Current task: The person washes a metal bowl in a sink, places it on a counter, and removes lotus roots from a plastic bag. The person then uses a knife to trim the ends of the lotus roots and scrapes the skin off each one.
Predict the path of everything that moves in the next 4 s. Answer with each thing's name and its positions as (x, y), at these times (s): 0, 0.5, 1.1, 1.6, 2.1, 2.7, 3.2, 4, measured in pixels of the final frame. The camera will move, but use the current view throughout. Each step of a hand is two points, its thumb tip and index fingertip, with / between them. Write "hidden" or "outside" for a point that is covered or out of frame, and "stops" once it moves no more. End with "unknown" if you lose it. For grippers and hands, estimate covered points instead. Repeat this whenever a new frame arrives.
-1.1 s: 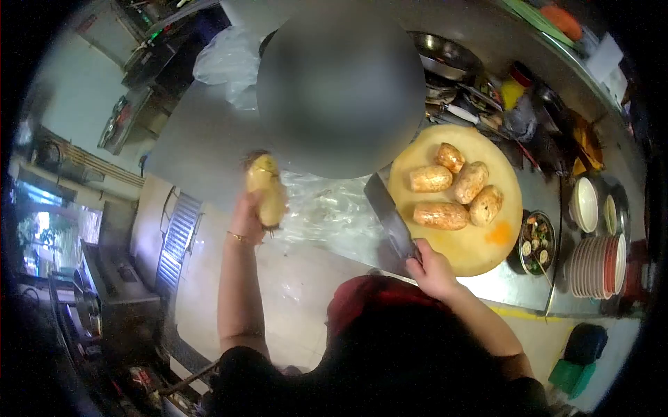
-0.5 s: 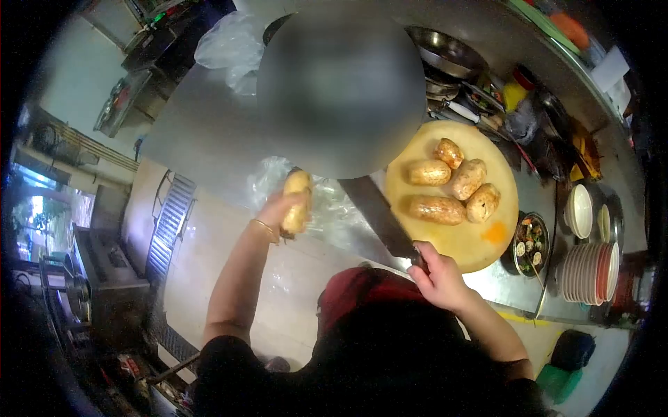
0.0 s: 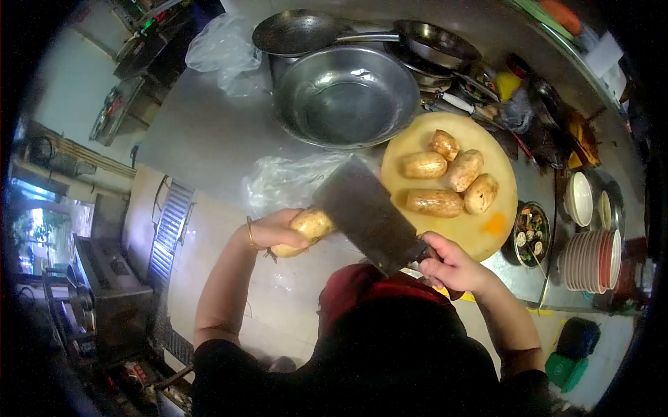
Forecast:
pale yellow lotus root: (303, 230) (300, 228) (300, 224) (298, 198) (308, 196) (309, 193) (314, 202) (306, 221)
dark steel cleaver: (369, 217) (366, 210) (357, 229) (333, 194) (330, 185) (375, 180) (378, 200) (363, 226)
left hand: (310, 242)/(322, 226) (306, 240)/(317, 225) (305, 229)/(316, 222) (300, 216)/(291, 196) (313, 213)/(309, 183) (274, 196)/(300, 184) (315, 214)/(317, 191) (305, 230)/(315, 215)
right hand: (420, 267)/(410, 246) (413, 263)/(408, 243) (398, 271)/(397, 247) (371, 237)/(372, 220) (354, 216)/(357, 200) (400, 232)/(403, 212) (414, 253)/(418, 229) (411, 270)/(410, 247)

